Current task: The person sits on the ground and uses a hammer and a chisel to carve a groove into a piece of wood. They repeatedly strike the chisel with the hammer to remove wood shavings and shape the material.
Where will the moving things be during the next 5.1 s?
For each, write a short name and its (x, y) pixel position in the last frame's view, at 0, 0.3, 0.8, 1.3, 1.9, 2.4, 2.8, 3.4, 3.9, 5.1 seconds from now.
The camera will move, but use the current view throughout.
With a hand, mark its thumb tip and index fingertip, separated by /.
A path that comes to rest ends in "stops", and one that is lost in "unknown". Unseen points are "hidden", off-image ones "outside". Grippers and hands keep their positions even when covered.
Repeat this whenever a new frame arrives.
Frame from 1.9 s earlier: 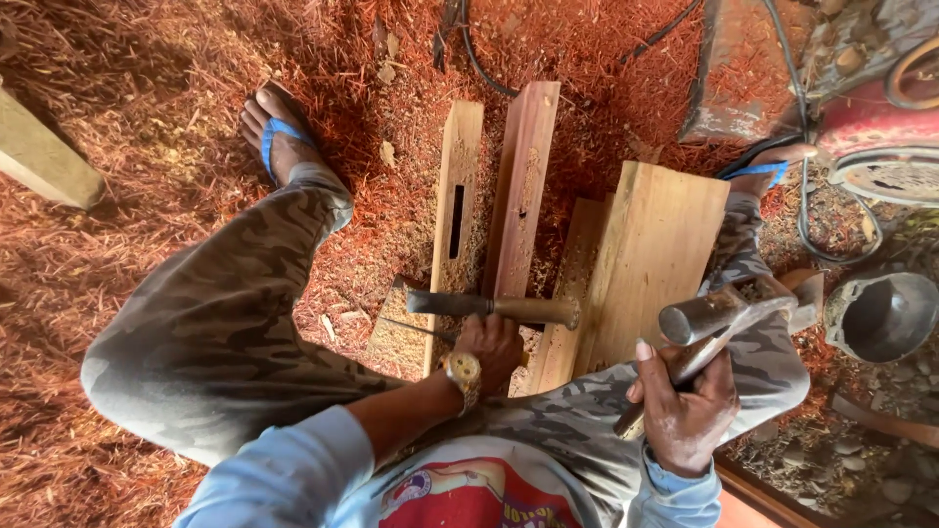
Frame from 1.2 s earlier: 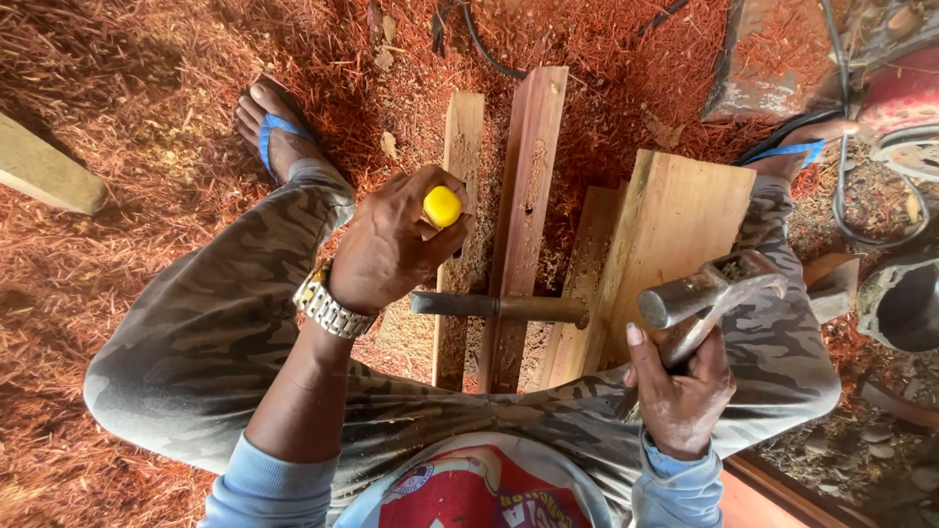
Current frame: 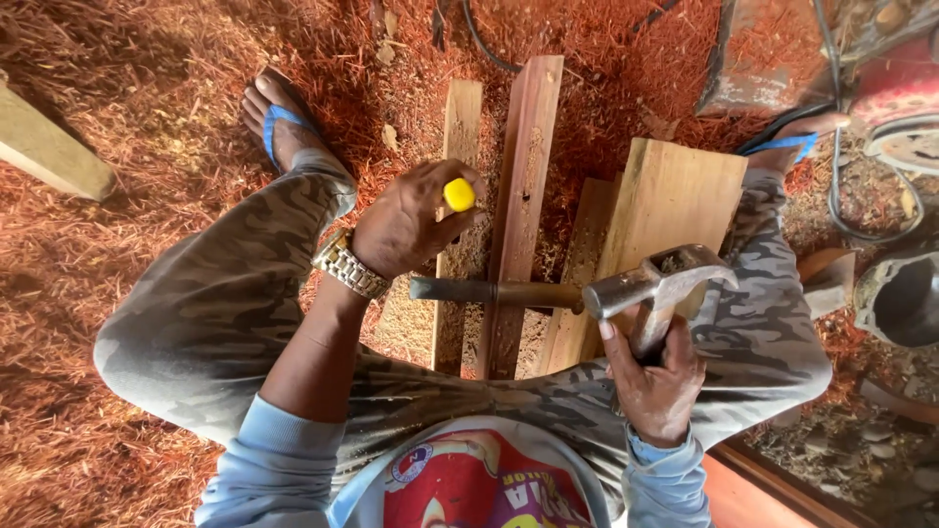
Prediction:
steel claw hammer: (657, 307) (645, 304) (603, 366) (598, 343) (601, 325) (622, 300) (587, 310) (494, 261) (495, 256) (558, 293)
yellow-handled narrow chisel: (458, 198) (469, 223) (470, 282) (473, 282) (488, 245) (462, 218) (472, 229) (466, 252) hidden (470, 202)
left hand: (481, 217)/(475, 194) (498, 241)/(476, 214) (501, 330)/(512, 290) (493, 356)/(510, 292) (514, 275)/(519, 244) (505, 229)/(475, 226) (512, 234)/(487, 239) (485, 248)/(495, 220) (482, 229)/(484, 227) (495, 189)/(488, 193)
right hand: (608, 328)/(631, 316) (601, 322)/(628, 309) (581, 308)/(604, 327) (570, 294)/(598, 303) (573, 313)/(596, 306) (582, 325)/(612, 315) (554, 335)/(588, 322) (516, 313)/(535, 297) (510, 302)/(532, 274) (546, 334)/(536, 315)

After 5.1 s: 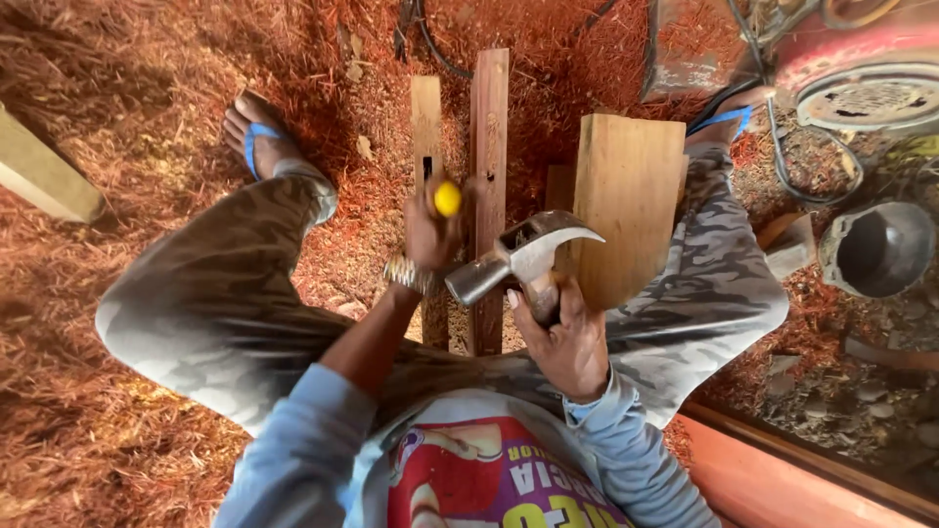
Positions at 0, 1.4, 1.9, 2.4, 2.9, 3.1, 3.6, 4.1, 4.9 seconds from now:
steel claw hammer: (533, 268) (481, 257) (463, 252) (458, 248) (535, 266) (556, 280) (602, 279) (610, 276) (622, 273)
yellow-handled narrow chisel: (446, 199) (442, 224) (439, 201) (435, 178) (431, 154) (428, 157) (442, 207) (439, 183) (442, 174)
left hand: (468, 184)/(462, 190) (455, 205)/(454, 199) (469, 247)/(470, 216) (465, 229)/(453, 216) (463, 158)/(448, 163) (469, 156)/(452, 160) (465, 207)/(456, 193) (465, 190)/(458, 177) (467, 177)/(461, 172)
right hand: (526, 309)/(513, 289) (490, 276)/(503, 246) (488, 290)/(500, 263) (482, 288)/(493, 254) (528, 288)/(544, 281) (541, 297)/(565, 288) (580, 289)/(605, 282) (585, 289)/(611, 279) (588, 291)/(621, 269)

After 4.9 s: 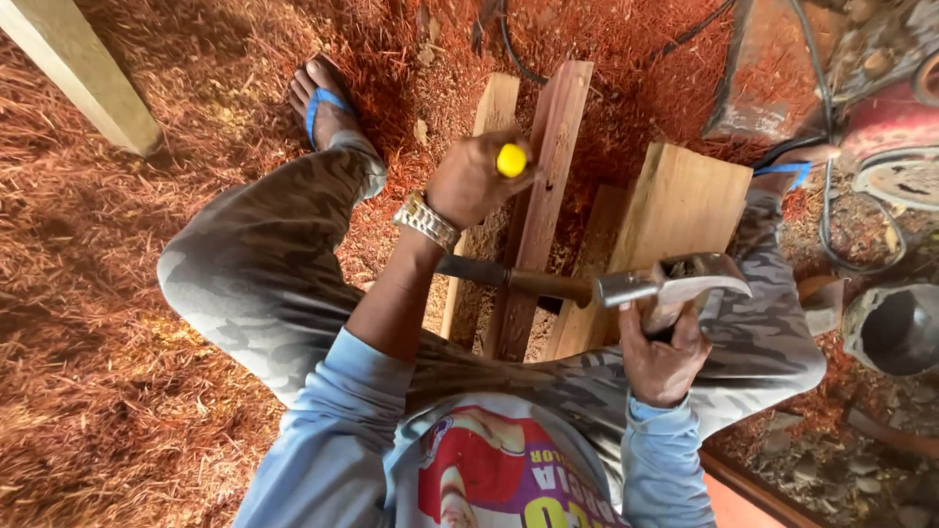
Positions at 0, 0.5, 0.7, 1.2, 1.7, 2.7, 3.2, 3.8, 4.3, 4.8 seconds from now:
steel claw hammer: (671, 293) (667, 296) (671, 297) (672, 298) (670, 314) (671, 294) (675, 267) (688, 256) (701, 254) (661, 253)
yellow-handled narrow chisel: (508, 163) (499, 181) (494, 170) (494, 137) (502, 128) (521, 141) (552, 252) (535, 240) stops
wooden-handled wide chisel: (509, 277) (509, 277) (509, 277) (509, 277) (509, 277) (509, 277) (509, 277) (509, 274) (483, 114) (493, 152)
left hand: (531, 171)/(526, 165) (508, 175)/(513, 167) (514, 184)/(508, 170) (530, 142)/(514, 133) (534, 151)/(508, 111) (535, 155)/(525, 114) (582, 287)/(584, 228) (562, 299)/(571, 272) (518, 139)/(504, 91) (472, 131)/(489, 120)
right hand: (632, 305)/(669, 290) (630, 305)/(658, 291) (634, 304)/(659, 295) (634, 307)/(656, 296) (633, 317)/(666, 295) (632, 305)/(654, 294) (621, 283)/(641, 273) (632, 268)/(654, 253) (650, 258)/(669, 246) (614, 269)/(637, 257)

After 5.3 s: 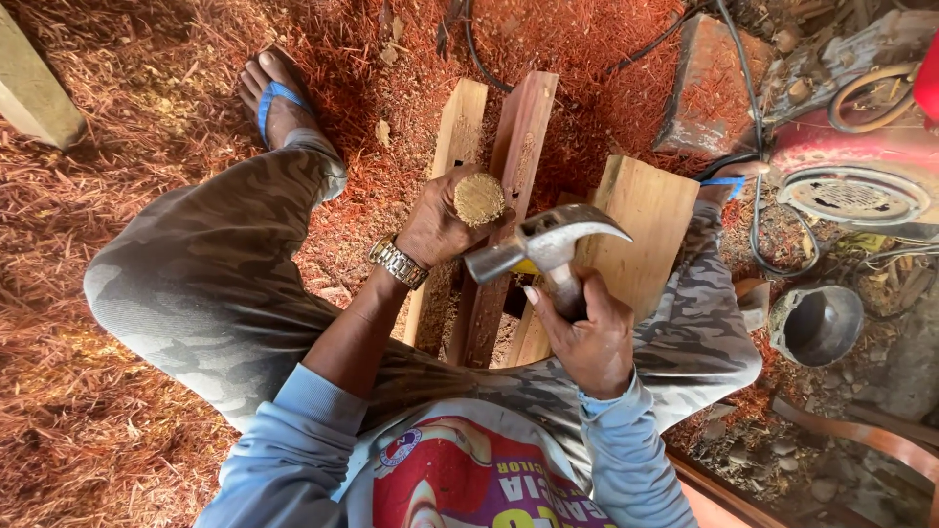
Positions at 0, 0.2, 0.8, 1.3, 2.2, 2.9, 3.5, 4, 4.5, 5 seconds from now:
steel claw hammer: (553, 255) (542, 244) (503, 210) (485, 235) (589, 236) (483, 214) (500, 197) (515, 214) (493, 189) (491, 222)
wooden-handled wide chisel: (475, 204) (472, 199) (468, 203) (457, 214) (466, 180) (456, 186) (452, 169) (476, 184) (455, 171) (469, 190)
left hand: (505, 226)/(492, 177) (497, 236)/(495, 177) (478, 210)/(487, 174) (464, 248)/(482, 203) (493, 202)/(485, 150) (474, 217)/(473, 170) (464, 192)/(466, 158) (476, 192)/(484, 163) (451, 181)/(466, 162) (476, 220)/(483, 184)
right hand: (534, 290)/(565, 273) (529, 279)/(560, 258) (526, 264)/(544, 261) (510, 279)/(527, 262) (555, 275)/(583, 274) (502, 257)/(521, 248) (506, 249)/(526, 223) (508, 259)/(530, 252) (510, 244)/(525, 239) (508, 263)/(522, 250)

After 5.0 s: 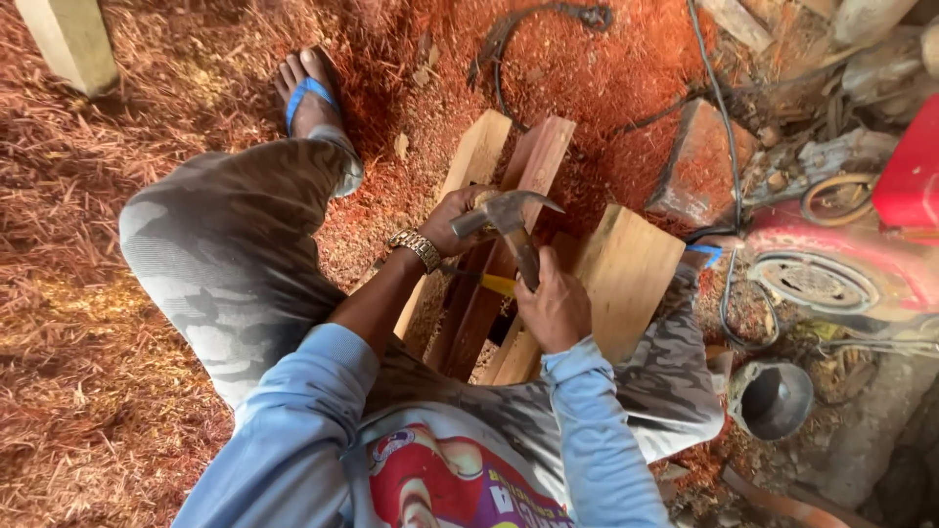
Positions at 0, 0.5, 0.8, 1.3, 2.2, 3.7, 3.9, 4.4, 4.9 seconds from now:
steel claw hammer: (514, 230) (527, 225) (542, 220) (518, 214) (541, 209) (527, 223) (511, 229) (528, 235) (596, 231)
left hand: (491, 229)/(506, 196) (506, 227)/(515, 191) (500, 213)/(508, 181) (488, 228)/(485, 175) (508, 213)/(518, 183) (498, 238)/(511, 202) (502, 239)/(511, 205) (495, 241)/(505, 199) (502, 216)/(502, 177)
right hand: (522, 271)/(537, 262) (530, 267)/(547, 270) (535, 266)/(554, 267) (524, 258)/(542, 255) (535, 255)/(558, 252) (540, 273)/(556, 262) (534, 278)/(549, 260) (532, 277)/(551, 262) (576, 274)/(600, 276)

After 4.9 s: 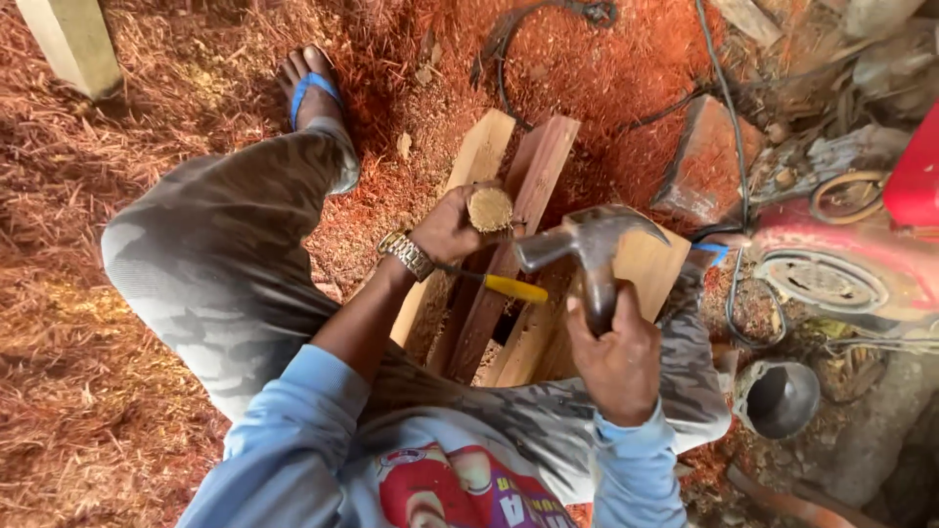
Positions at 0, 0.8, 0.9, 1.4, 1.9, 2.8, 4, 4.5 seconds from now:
steel claw hammer: (593, 254) (527, 232) (506, 232) (519, 225) (574, 243) (512, 211) (524, 222) (576, 236)
wooden-handled wide chisel: (487, 211) (473, 212) (469, 212) (478, 207) (485, 214) (477, 189) (483, 192) (481, 205)
left hand: (500, 234)/(500, 195) (492, 249)/(494, 192) (494, 248)/(494, 193) (495, 232)/(504, 203) (496, 235)/(504, 188) (497, 219)/(505, 174) (501, 225)/(510, 189) (487, 197)/(504, 173)
right hand: (572, 298)/(597, 300) (535, 276)/(548, 272) (529, 281)/(541, 270) (532, 275)/(547, 257) (558, 281)/(579, 276) (532, 268)/(550, 246) (526, 274)/(546, 264) (557, 279)/(578, 277)

